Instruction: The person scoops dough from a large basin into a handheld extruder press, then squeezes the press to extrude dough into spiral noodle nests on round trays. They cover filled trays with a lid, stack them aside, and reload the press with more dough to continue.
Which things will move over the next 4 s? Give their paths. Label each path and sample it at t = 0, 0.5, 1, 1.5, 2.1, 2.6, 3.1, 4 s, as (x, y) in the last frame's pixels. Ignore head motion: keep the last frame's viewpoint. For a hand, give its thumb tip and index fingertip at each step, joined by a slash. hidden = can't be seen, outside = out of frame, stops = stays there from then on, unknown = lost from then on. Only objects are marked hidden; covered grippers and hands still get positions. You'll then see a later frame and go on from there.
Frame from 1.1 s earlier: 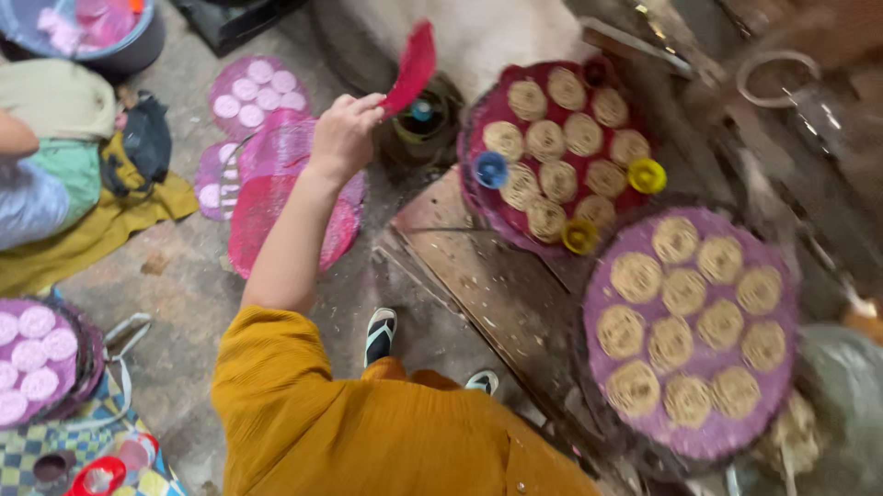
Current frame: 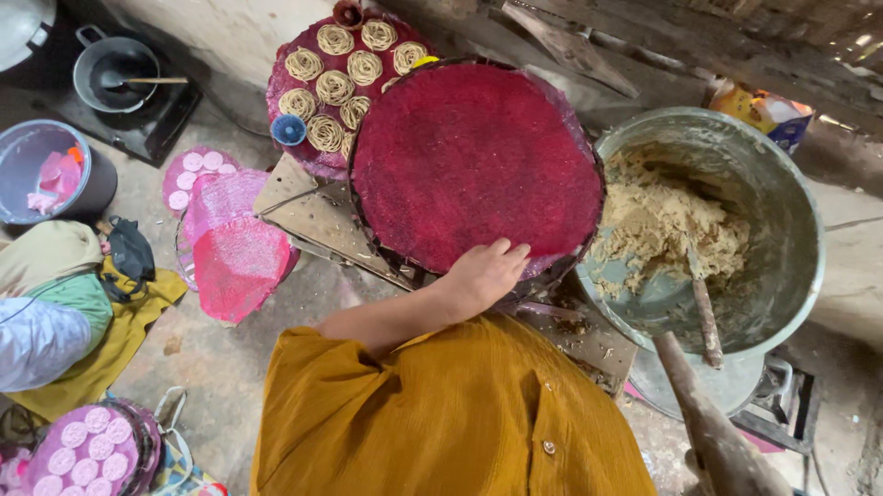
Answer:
dark red round mesh sheet: (476, 165) (455, 172) (455, 172) (455, 172) (455, 172) (455, 172) (455, 172) (483, 180)
wooden dough extruder press: hidden (607, 263) (547, 227) (549, 224) (524, 260) (560, 279) (560, 262) (654, 259)
left hand: (508, 277)/(523, 259) (501, 86)/(588, 91) (445, 62)/(516, 48) (439, 50)/(507, 40) (406, 79)/(472, 76) (549, 191)/(568, 229) (523, 232)/(514, 239) (433, 293)/(445, 287)

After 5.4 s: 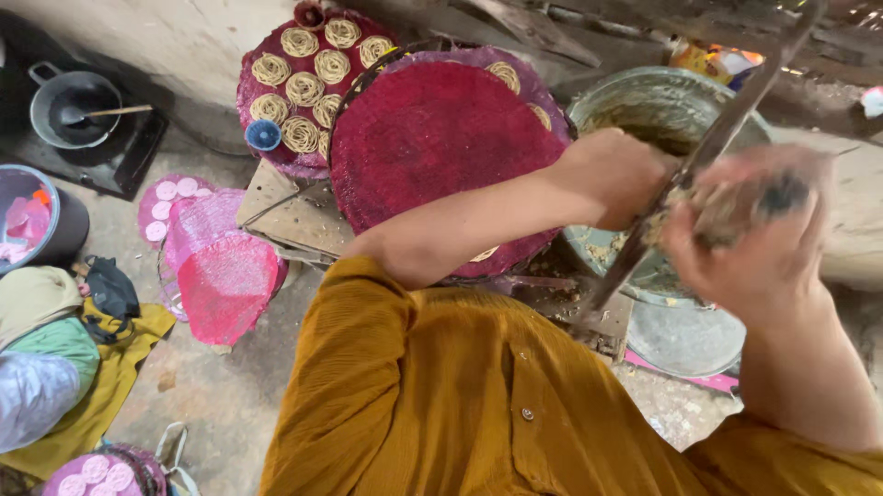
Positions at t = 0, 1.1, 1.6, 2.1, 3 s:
wooden dough extruder press: (697, 193) (574, 85) (545, 86) (523, 124) (608, 201)
wooden-handled dough spatula: hidden (679, 243) (724, 230) (742, 222) (795, 196)
left hand: (633, 201)/(643, 190) (620, 106)/(619, 77) (593, 100)/(591, 57) (545, 123)/(562, 95) (604, 190)/(609, 169)
right hand: (698, 195)/(755, 151) (676, 258)/(677, 245) (671, 219)/(678, 215) (646, 225)/(633, 213) (834, 212)/(802, 190)

